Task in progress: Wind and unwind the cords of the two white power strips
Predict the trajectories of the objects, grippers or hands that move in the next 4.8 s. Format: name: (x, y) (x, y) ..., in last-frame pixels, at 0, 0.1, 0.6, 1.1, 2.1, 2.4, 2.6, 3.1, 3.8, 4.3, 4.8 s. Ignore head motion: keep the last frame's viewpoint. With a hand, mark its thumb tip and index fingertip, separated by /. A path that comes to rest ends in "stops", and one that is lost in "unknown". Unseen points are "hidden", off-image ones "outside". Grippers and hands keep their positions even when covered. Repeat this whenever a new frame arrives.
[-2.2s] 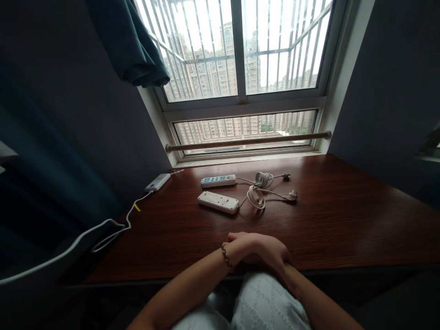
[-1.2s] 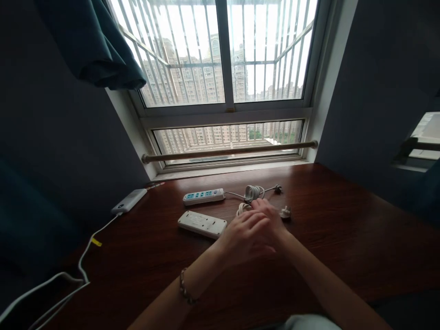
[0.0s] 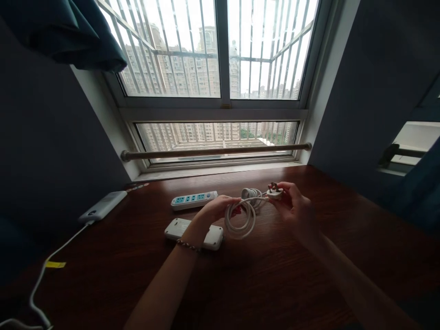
plain white power strip with cord: (194, 234) (194, 233) (193, 230) (189, 229) (194, 227) (194, 227) (194, 226) (195, 226) (198, 225) stops
left hand: (242, 199)/(243, 207) (242, 201)/(243, 208) (245, 207)/(239, 210) (249, 208)/(240, 210) (244, 205)/(242, 204) (248, 206)/(243, 205) (250, 204)/(243, 206) (254, 205)/(244, 209) (253, 208)/(244, 205) (240, 191)/(237, 202) (242, 205)/(238, 210)
right hand: (271, 200)/(275, 189) (266, 205)/(269, 192) (250, 215)/(247, 202) (248, 220)/(248, 214) (248, 210)/(241, 208) (258, 205)/(243, 211) (264, 210)/(245, 211) (253, 231)/(251, 216) (255, 230)/(249, 221) (256, 224)/(248, 222) (259, 223)/(253, 221)

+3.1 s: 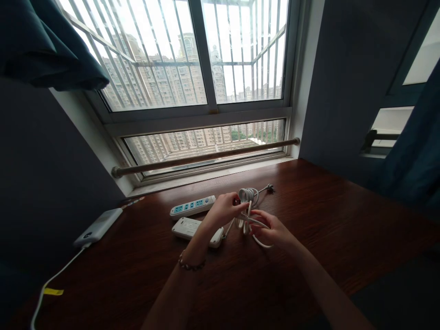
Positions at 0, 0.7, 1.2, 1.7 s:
left hand: (250, 204)/(241, 208) (249, 206)/(241, 204) (236, 192)/(234, 203) (239, 205)/(237, 211)
right hand: (252, 228)/(248, 214) (254, 226)/(247, 219) (253, 221)/(247, 221) (257, 220)/(251, 219)

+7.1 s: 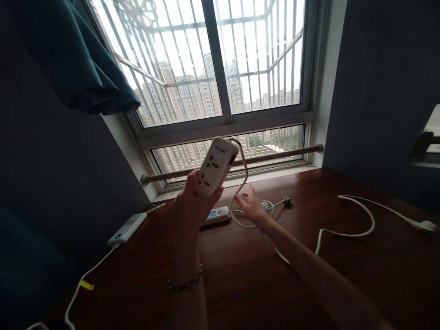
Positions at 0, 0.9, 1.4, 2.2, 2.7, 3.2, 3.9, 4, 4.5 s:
plain white power strip with cord: (212, 174) (242, 200) (253, 186) (239, 197) (265, 226) (257, 184) (240, 186) (243, 189) (241, 178)
left hand: (221, 188)/(203, 173) (237, 214)/(238, 192) (249, 203)/(239, 183) (236, 211)/(230, 200) (251, 233)/(260, 215) (251, 205)/(242, 182) (243, 197)/(231, 187) (245, 199)/(234, 188) (240, 190)/(230, 180)
right hand: (234, 197)/(244, 185) (258, 179)/(255, 175) (249, 184)/(250, 181) (245, 210)/(251, 214) (255, 209)/(263, 200) unknown

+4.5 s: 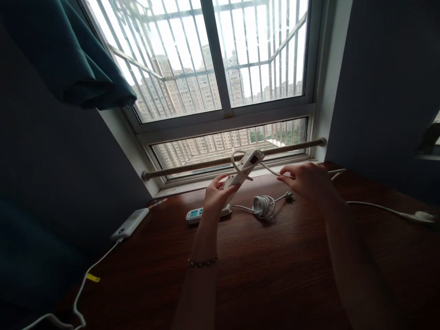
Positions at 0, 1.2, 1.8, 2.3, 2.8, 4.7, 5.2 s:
plain white power strip with cord: (241, 172) (230, 165) (235, 175) (279, 209) (261, 175) (263, 170) (273, 176)
left hand: (239, 185)/(229, 175) (232, 177)/(217, 167) (240, 186)/(225, 170) (268, 225)/(266, 187) (256, 194)/(239, 176) (258, 195)/(264, 192) (268, 205)/(257, 184)
right hand: (278, 178)/(281, 175) (286, 176)/(286, 174) (271, 201)/(267, 205) (272, 184)/(266, 182) (260, 186)/(256, 184) (258, 184)/(256, 179) unknown

